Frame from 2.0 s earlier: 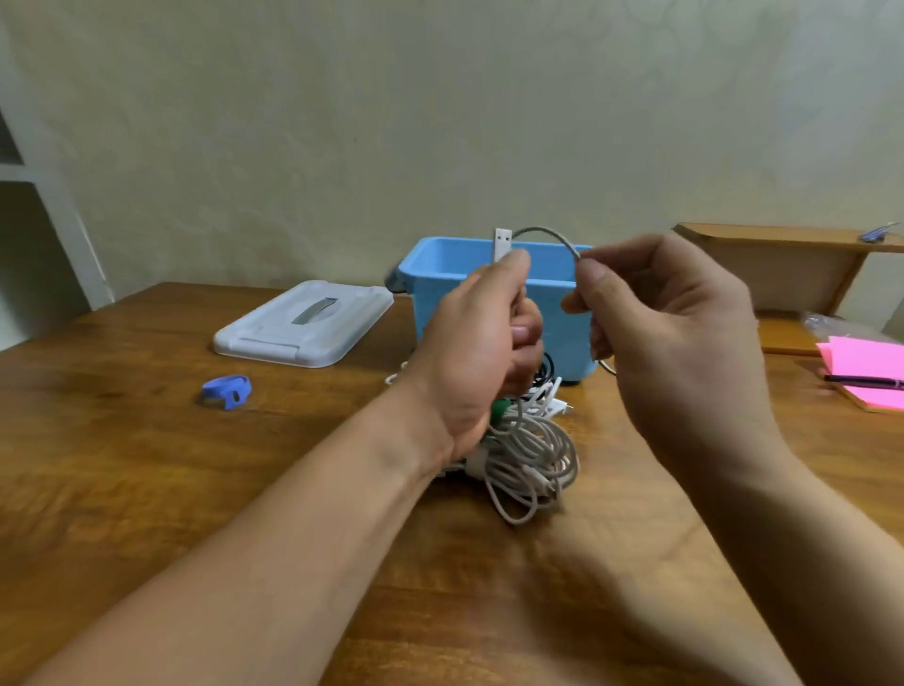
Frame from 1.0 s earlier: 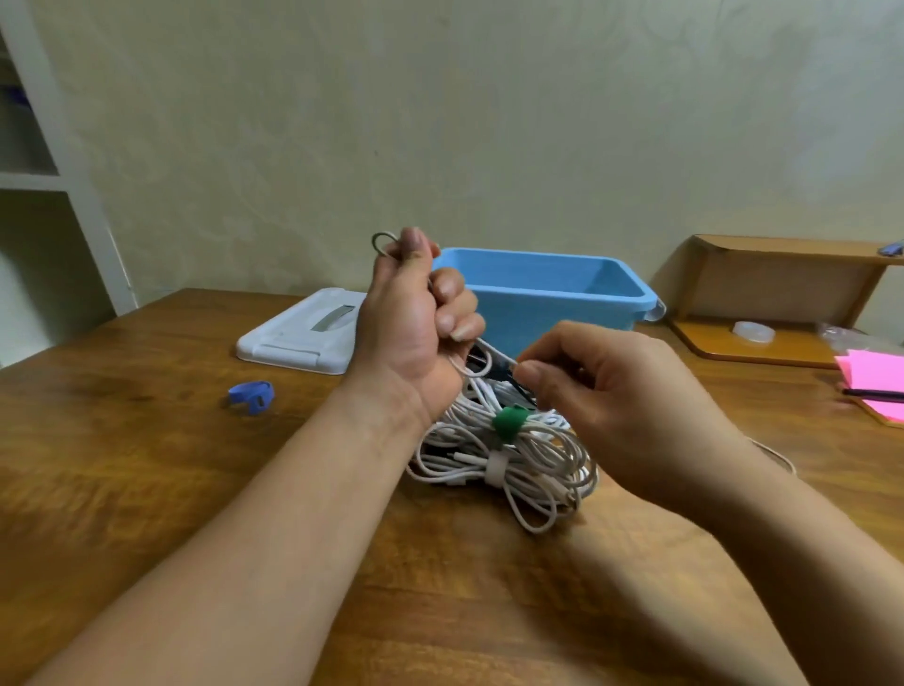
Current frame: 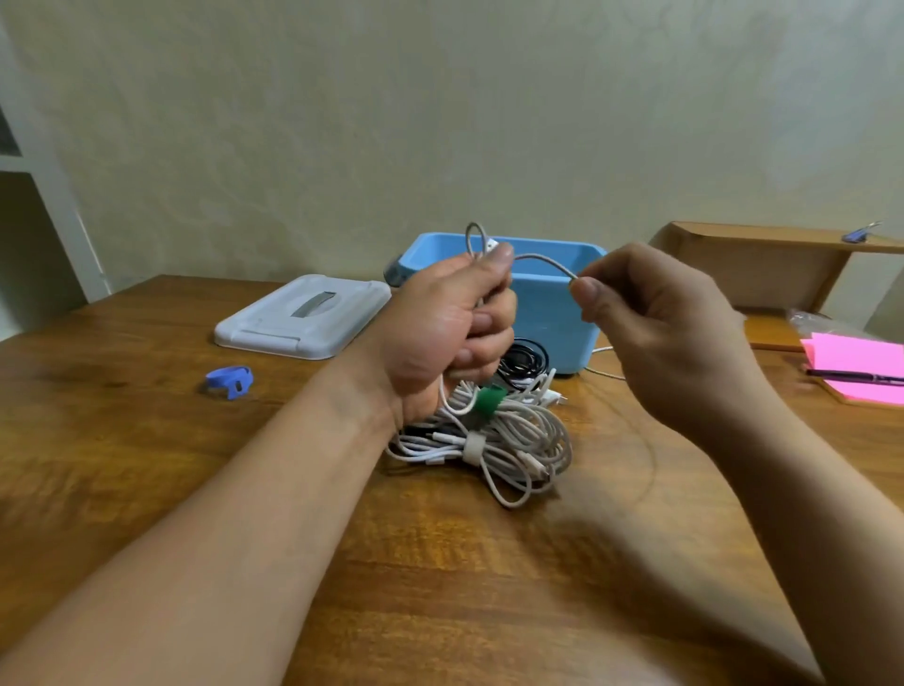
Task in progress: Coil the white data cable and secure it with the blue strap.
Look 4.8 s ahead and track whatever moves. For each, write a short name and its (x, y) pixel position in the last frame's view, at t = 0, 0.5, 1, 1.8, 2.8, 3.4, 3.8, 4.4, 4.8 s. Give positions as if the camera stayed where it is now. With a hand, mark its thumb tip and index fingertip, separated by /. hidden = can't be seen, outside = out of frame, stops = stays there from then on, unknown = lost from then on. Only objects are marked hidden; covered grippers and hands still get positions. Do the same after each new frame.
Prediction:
white USB data cable: (484, 255) (494, 279) (477, 257) (505, 319) (501, 345) (514, 368) (488, 386) (506, 380) (531, 336)
left hand: (506, 253)/(501, 286) (524, 268)/(516, 313) (507, 237)/(514, 305) (508, 235)/(523, 304) (523, 258)/(537, 313) (549, 271)/(542, 336) (544, 271)/(538, 319) (563, 290)/(562, 321) (569, 265)/(573, 331)
right hand: (581, 286)/(581, 296) (563, 295)/(558, 297) (501, 333)/(492, 318) (518, 335)/(532, 330) (533, 319)/(538, 315) (541, 321)/(582, 301) (540, 315)/(574, 310) (574, 289)/(568, 291) (586, 283)/(543, 271)

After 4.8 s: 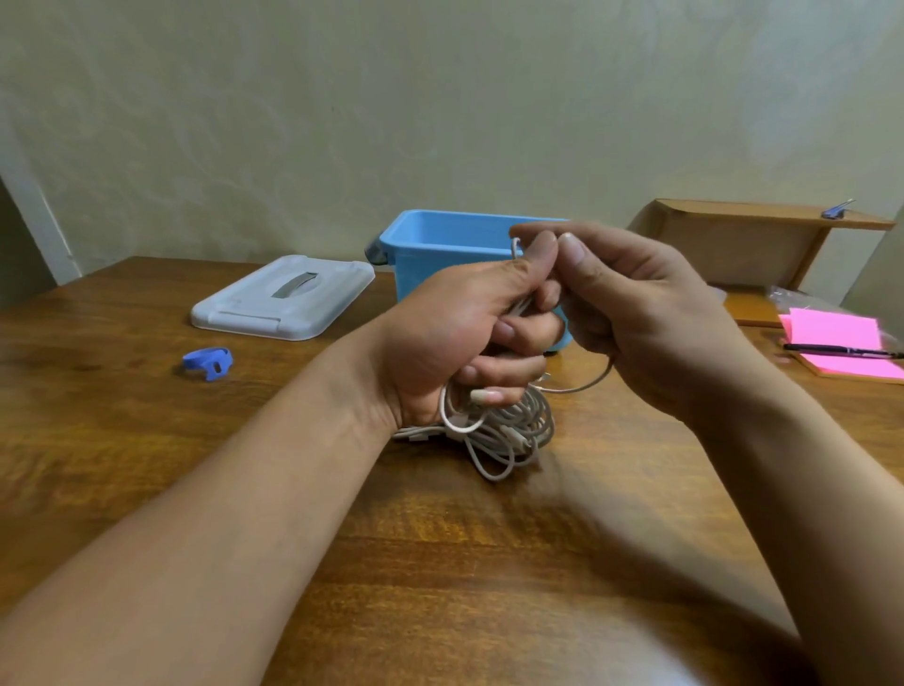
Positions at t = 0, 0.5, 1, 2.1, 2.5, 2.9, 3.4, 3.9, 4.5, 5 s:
white USB data cable: (511, 308) (475, 375) (440, 292) (443, 317) (481, 325) (496, 325) (500, 290) (496, 328) (550, 277) (536, 346)
left hand: (549, 234)/(553, 301) (505, 203)/(491, 271) (393, 196)/(427, 240) (354, 175)/(399, 218) (470, 191)/(486, 259) (521, 224)/(542, 309) (499, 179)/(556, 332) (500, 175)/(582, 299) (581, 289)/(550, 344) (564, 283)/(562, 365)
right hand: (567, 253)/(524, 242) (559, 244)/(552, 252) (480, 318)/(488, 312) (452, 326)/(463, 331) (516, 286)/(540, 277) (486, 341)/(531, 306) (490, 306)/(510, 283) (506, 276)/(516, 294) (561, 231)/(546, 260) (562, 222)/(582, 298)

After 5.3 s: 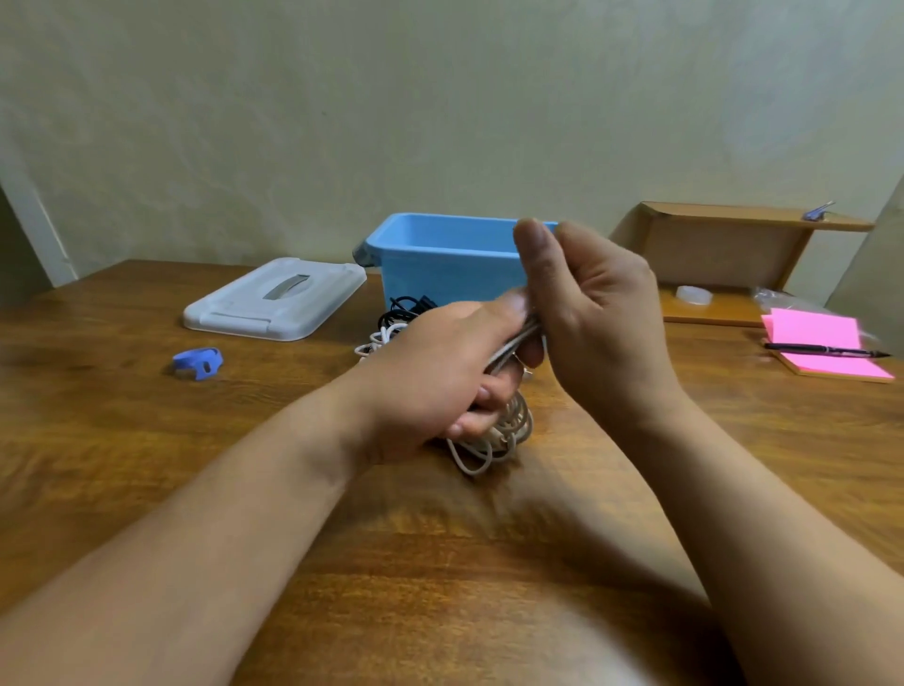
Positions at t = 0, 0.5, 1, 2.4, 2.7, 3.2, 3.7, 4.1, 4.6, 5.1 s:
white USB data cable: (514, 344) (464, 321) hidden (385, 253) (383, 251) (383, 277) (400, 302) (396, 289) (424, 280) (410, 280)
blue cable strap: (198, 362) (198, 362) (198, 362) (454, 258) (450, 242) (433, 296) (447, 316) (555, 238) (399, 305) (422, 281)
left hand: (529, 285)/(526, 364) (470, 317)/(450, 334) (250, 327)/(269, 367) (420, 244)/(419, 301) (412, 271)/(415, 304) (409, 314)/(369, 340) (417, 344)/(390, 364) (428, 314)/(396, 342) (444, 317)/(451, 328) (417, 300)/(438, 312)
right hand: (533, 224)/(546, 300) (450, 213)/(495, 294) (200, 242)/(281, 292) (441, 275)/(452, 275) (457, 272)/(454, 269) (473, 282)/(473, 250) (470, 256)/(453, 291) (560, 230)/(547, 250) (415, 307)/(417, 310) (441, 289)/(437, 305)

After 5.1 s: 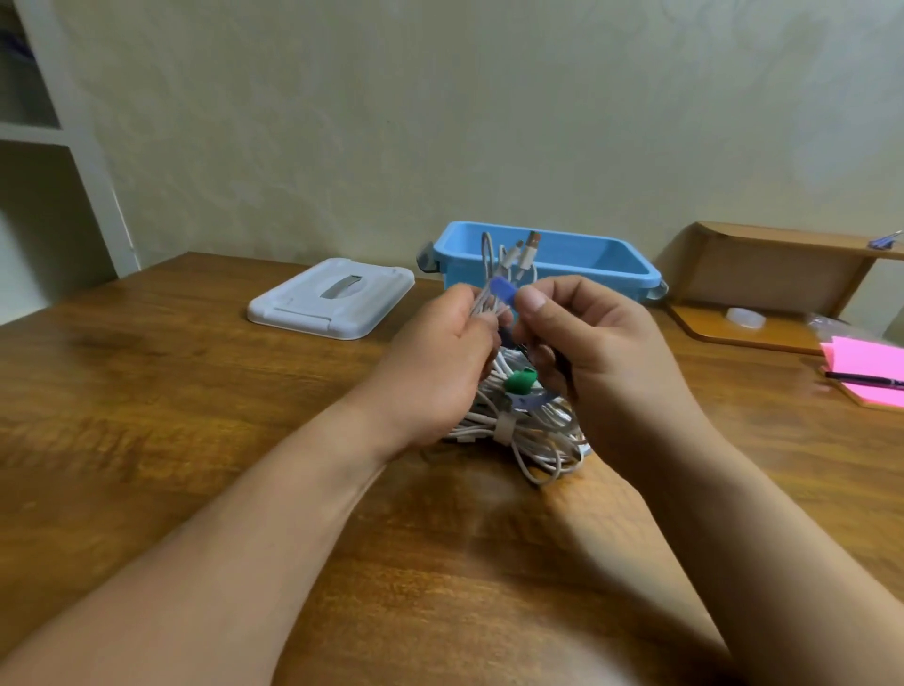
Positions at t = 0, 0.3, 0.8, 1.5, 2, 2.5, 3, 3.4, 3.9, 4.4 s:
white USB data cable: (492, 290) (520, 288) (503, 269) (506, 283) (534, 277) (514, 270) (523, 265) (526, 275) (530, 273) (534, 265)
blue cable strap: (504, 291) (496, 295) (496, 284) (499, 291) (502, 284) (505, 278) (512, 275) (516, 280) (520, 278) (526, 271)
left hand: (499, 310)/(514, 322) (506, 312)/(533, 340) (478, 273)/(522, 278) (492, 269)/(526, 276) (515, 323)/(520, 292) (499, 282)/(490, 295) (500, 281)/(520, 299) (503, 272)/(522, 315) (510, 301)/(502, 291) (511, 279)/(522, 328)
right hand: (527, 301)/(520, 316) (520, 302)/(518, 317) (508, 298)/(520, 309) (509, 304)/(495, 299) (532, 296)/(538, 326) (532, 296)/(511, 302) (537, 289)/(525, 293) (537, 291)/(514, 296) (538, 291)/(519, 301) (539, 281)/(521, 298)

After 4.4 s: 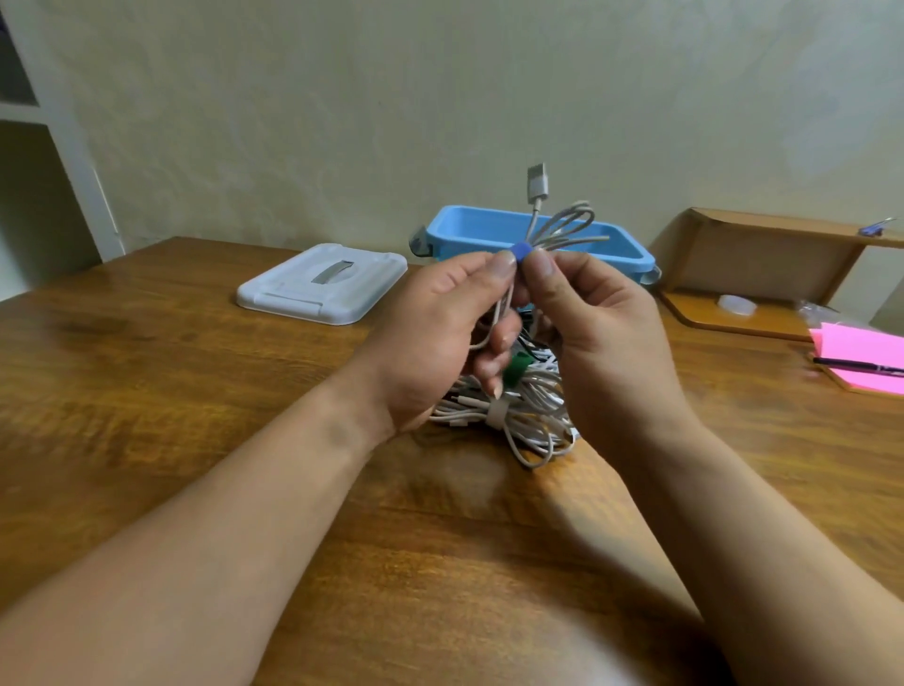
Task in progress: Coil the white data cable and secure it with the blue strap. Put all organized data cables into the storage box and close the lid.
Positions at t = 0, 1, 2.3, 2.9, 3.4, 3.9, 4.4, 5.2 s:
white USB data cable: (528, 246) (527, 251) (491, 335) (496, 355) (491, 350) (508, 351) (510, 349) (512, 364)
blue cable strap: (520, 252) (518, 256) (499, 336) (503, 353) (504, 349) (499, 348) (500, 347) (502, 361)
left hand: (505, 260)/(516, 310) (507, 263)/(529, 290) (493, 325)/(506, 293) (508, 361)/(498, 319) (502, 431)/(512, 302) (498, 429)/(513, 334) (494, 427)/(514, 332) (494, 442)/(508, 343)
right hand: (533, 262)/(515, 279) (530, 269)/(506, 278) (507, 329)/(507, 328) (514, 354)/(502, 319) (514, 346)/(508, 326) (506, 429)/(519, 340) (501, 428)/(510, 340) (513, 467)/(503, 356)

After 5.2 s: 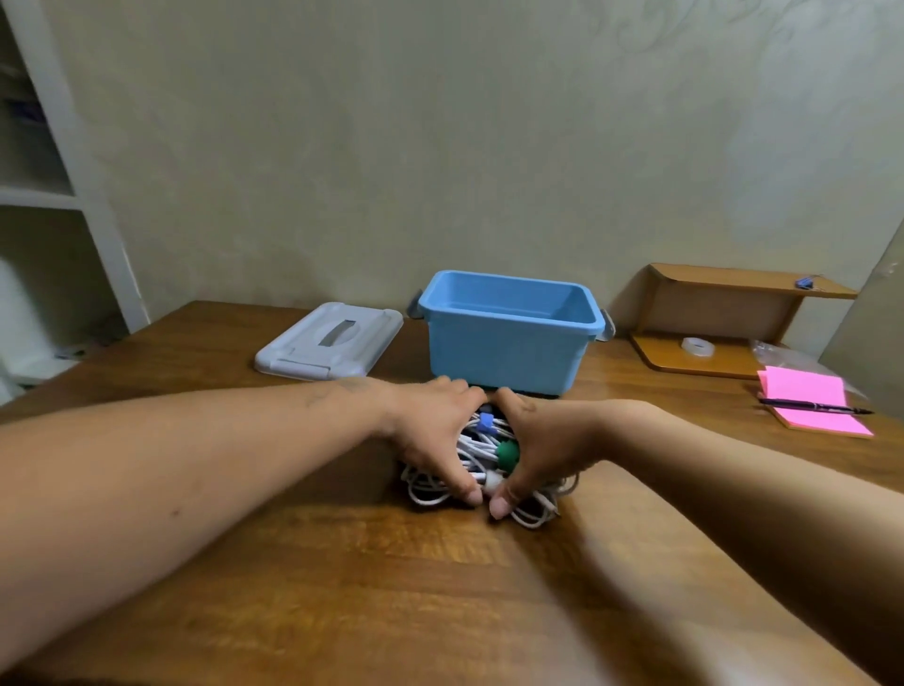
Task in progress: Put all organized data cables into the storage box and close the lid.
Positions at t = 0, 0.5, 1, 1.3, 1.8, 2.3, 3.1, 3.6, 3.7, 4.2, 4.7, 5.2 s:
white USB data cable: (493, 424) (493, 418) (489, 426) (493, 422) (485, 422) (543, 241) (516, 323) hidden hidden hidden (500, 303) (500, 303)
blue cable strap: (484, 421) (484, 416) (478, 422) (481, 419) (475, 418) (536, 236) (510, 320) (526, 316) (511, 313) (512, 308) stops
bunch of coiled white and black cables: (486, 457) (483, 445) (479, 451) (481, 447) (476, 444) (529, 259) (509, 327) (499, 323) (511, 320) (508, 315) stops
white storage box lid with handle: (332, 339) (332, 339) (332, 339) (332, 339) (332, 339) (332, 339) (332, 339) (332, 339) (332, 339) (332, 339) (320, 358) (297, 350)
left hand: (479, 494)/(491, 402) (465, 475)/(482, 419) (454, 490)/(480, 416) (460, 484)/(470, 419) (457, 480)/(476, 403) (502, 287)/(520, 247) (494, 349)/(495, 327) (520, 310)/(500, 303) (503, 312)/(499, 318) (340, 282)/(349, 277) (317, 372)/(289, 373) (249, 349)/(203, 365)
right hand: (493, 518)/(486, 414) (476, 484)/(496, 420) (488, 493)/(485, 423) (489, 491)/(476, 423) (490, 485)/(482, 415) (548, 299)/(542, 264) (524, 347)/(521, 326) (511, 324)/(516, 330) (510, 319)/(520, 321) (394, 254)/(399, 266) (359, 322)/(373, 316) (355, 296)/(371, 302)

